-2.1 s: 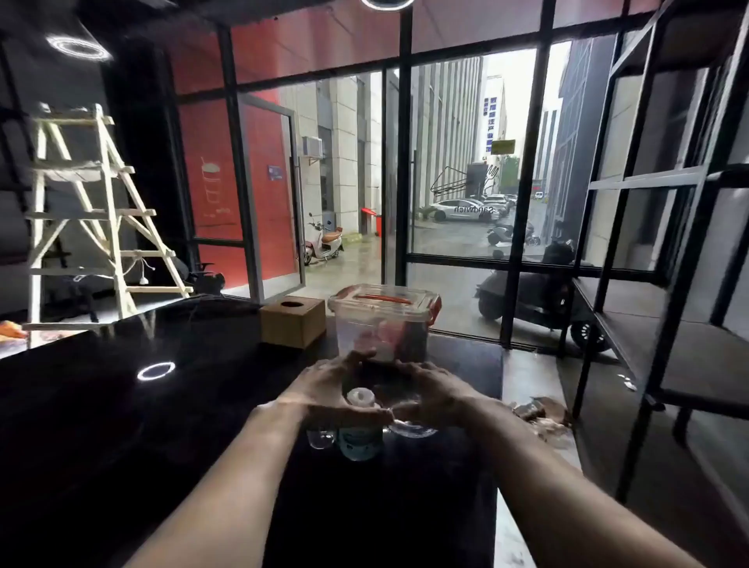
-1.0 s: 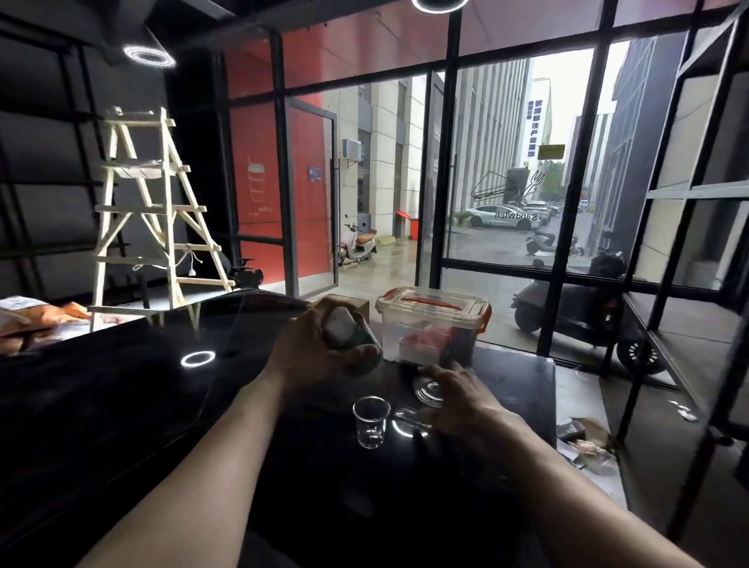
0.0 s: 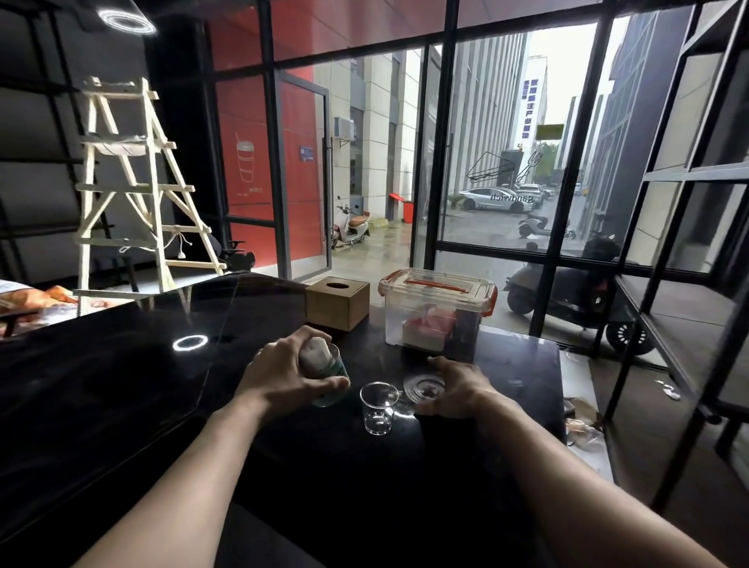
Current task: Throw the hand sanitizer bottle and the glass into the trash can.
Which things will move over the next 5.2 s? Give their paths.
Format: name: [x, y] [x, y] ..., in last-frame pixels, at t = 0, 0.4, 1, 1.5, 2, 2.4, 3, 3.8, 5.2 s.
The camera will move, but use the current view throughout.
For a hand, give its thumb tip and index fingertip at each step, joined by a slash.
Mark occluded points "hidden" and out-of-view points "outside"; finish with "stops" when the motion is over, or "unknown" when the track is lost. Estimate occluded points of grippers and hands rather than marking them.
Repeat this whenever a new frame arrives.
hand sanitizer bottle with white cap: [323, 371] [317, 382] [319, 388] [318, 392] [318, 397] [317, 397] [346, 376] [691, 412] outside
small clear glass cup: [378, 408] [378, 408] [378, 408] [378, 408] [378, 408] [370, 426] [408, 384] outside hidden
round clear glass piece: [424, 388] [418, 382] [396, 379] [406, 350] [354, 395] [350, 397] [397, 370] outside outside
left hand: [349, 385]/[330, 343] [343, 394]/[326, 354] [345, 404]/[328, 361] [343, 407]/[326, 365] [341, 412]/[325, 366] [341, 419]/[325, 371] [369, 406]/[353, 353] [710, 458]/[658, 380] outside
right hand: [413, 407]/[427, 362] [413, 407]/[422, 349] [387, 393]/[391, 352] [386, 368]/[398, 329] [343, 427]/[343, 381] [363, 425]/[347, 386] [404, 397]/[388, 352] outside/[731, 404] outside

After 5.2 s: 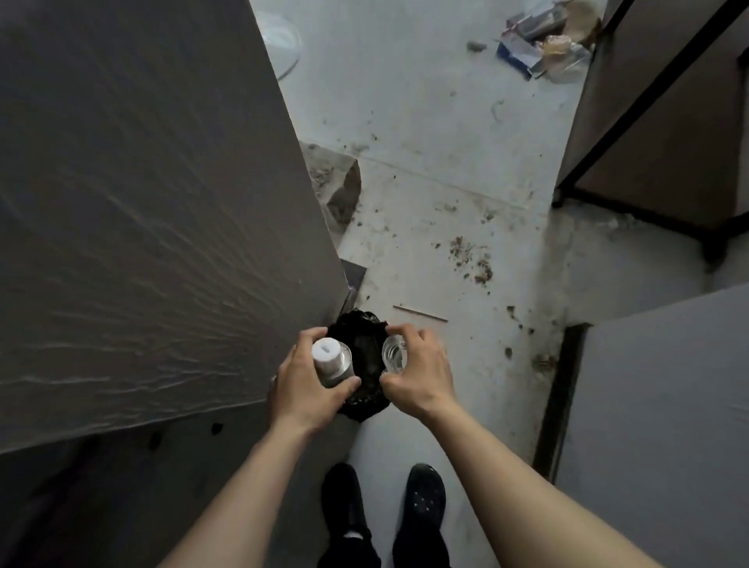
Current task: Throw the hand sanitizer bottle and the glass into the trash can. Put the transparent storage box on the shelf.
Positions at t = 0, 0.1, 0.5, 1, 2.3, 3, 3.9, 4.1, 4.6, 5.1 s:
round clear glass piece: [396, 354] [394, 357] [380, 350] hidden hidden hidden hidden hidden hidden hidden
left hand: [359, 385]/[331, 336] [364, 388]/[336, 343] [356, 366]/[323, 337] [359, 355]/[331, 327] unknown
right hand: [391, 376]/[387, 331] [388, 378]/[387, 338] [361, 359]/[385, 333] [399, 377]/[411, 344] unknown

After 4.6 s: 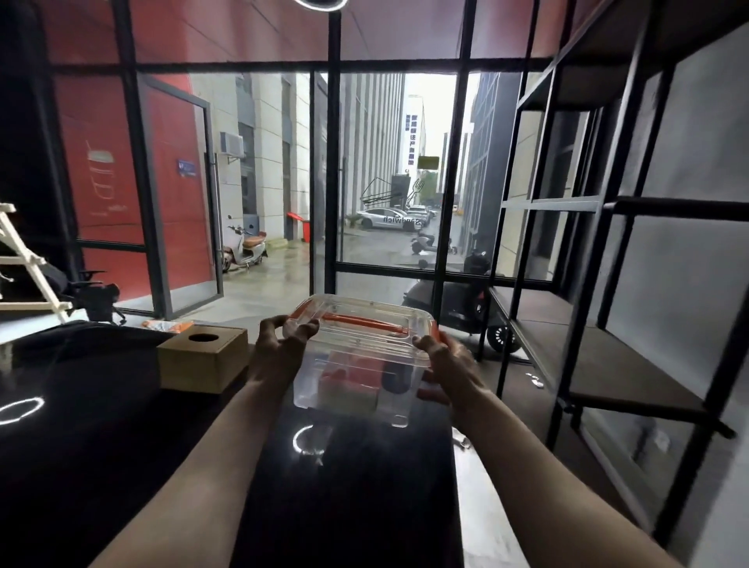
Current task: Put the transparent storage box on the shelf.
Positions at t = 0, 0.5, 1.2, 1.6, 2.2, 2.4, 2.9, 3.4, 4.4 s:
transparent storage box with orange handle: [358, 360] [584, 407] [719, 445] [621, 384] [520, 317] [500, 306] [477, 283] [496, 274] [577, 322]
left hand: [313, 318]/[293, 318] [539, 364]/[488, 359] [658, 406]/[612, 395] [591, 350]/[552, 350] [504, 295]/[484, 298] [485, 289]/[470, 292] [466, 270]/[455, 273] [485, 263]/[481, 267] [569, 312]/[570, 313]
right hand: [415, 336]/[425, 330] [691, 383]/[664, 368] outside [687, 360]/[682, 353] [551, 303]/[557, 299] [524, 295]/[530, 292] [495, 273]/[501, 273] [510, 268]/[520, 269] [591, 321]/[601, 329]

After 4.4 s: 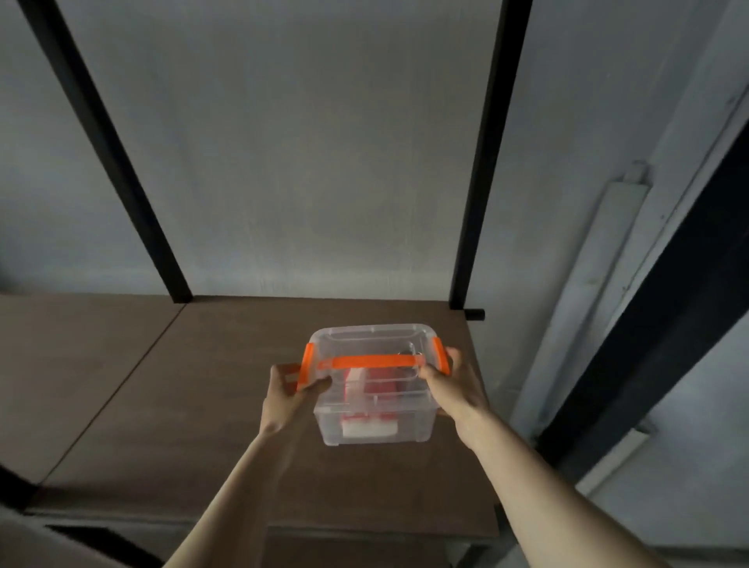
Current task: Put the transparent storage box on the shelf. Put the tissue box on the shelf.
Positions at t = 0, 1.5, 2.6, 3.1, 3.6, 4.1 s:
transparent storage box with orange handle: [373, 383] [357, 438] stops
left hand: [330, 382]/[308, 373] [339, 474]/[322, 403] unknown
right hand: [415, 358]/[430, 350] [388, 473]/[406, 411] unknown

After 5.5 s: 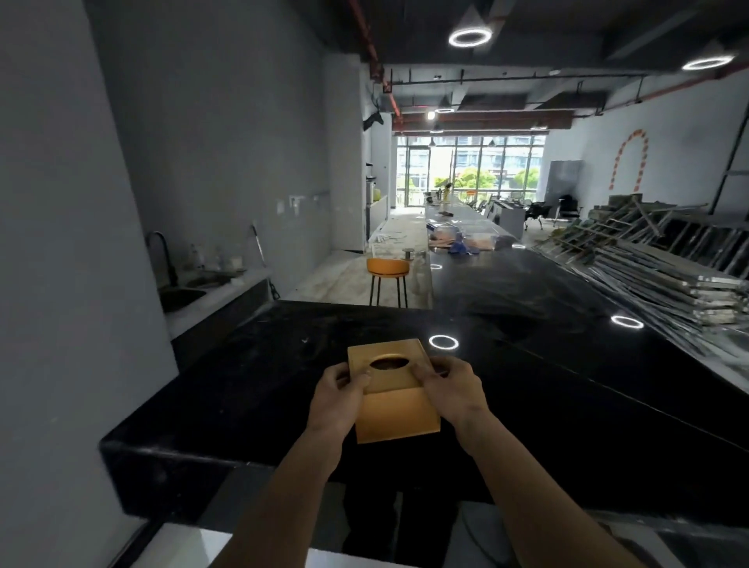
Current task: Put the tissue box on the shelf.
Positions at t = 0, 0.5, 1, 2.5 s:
tan tissue box: [393, 390] outside hidden hidden
left hand: [368, 366]/[353, 363] outside unknown
right hand: [414, 358]/[421, 357] outside unknown

